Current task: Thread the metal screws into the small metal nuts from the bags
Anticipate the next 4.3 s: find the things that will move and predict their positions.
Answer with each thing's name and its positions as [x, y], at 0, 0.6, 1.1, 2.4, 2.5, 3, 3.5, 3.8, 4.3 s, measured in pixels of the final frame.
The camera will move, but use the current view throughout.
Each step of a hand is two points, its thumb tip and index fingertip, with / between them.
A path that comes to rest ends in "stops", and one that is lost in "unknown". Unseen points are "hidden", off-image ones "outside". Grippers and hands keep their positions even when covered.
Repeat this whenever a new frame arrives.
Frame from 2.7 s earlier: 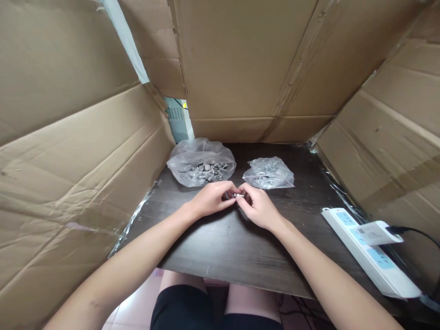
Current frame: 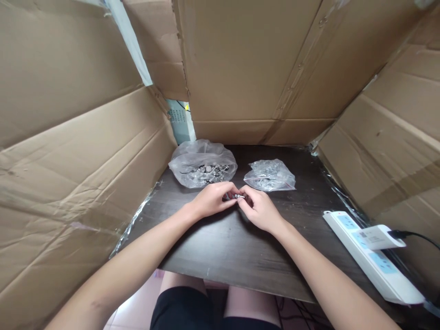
small metal screw and nut: [237, 196] [236, 195] [237, 194] [237, 196] [236, 196] [236, 197] [236, 196] [236, 195] [229, 179]
left hand: [238, 200]/[238, 195] [239, 200]/[238, 196] [238, 200]/[237, 196] [238, 201]/[238, 197] [238, 201]/[238, 196] [238, 202]/[237, 197] [238, 201]/[237, 197] [237, 200]/[237, 197] [228, 184]/[226, 180]

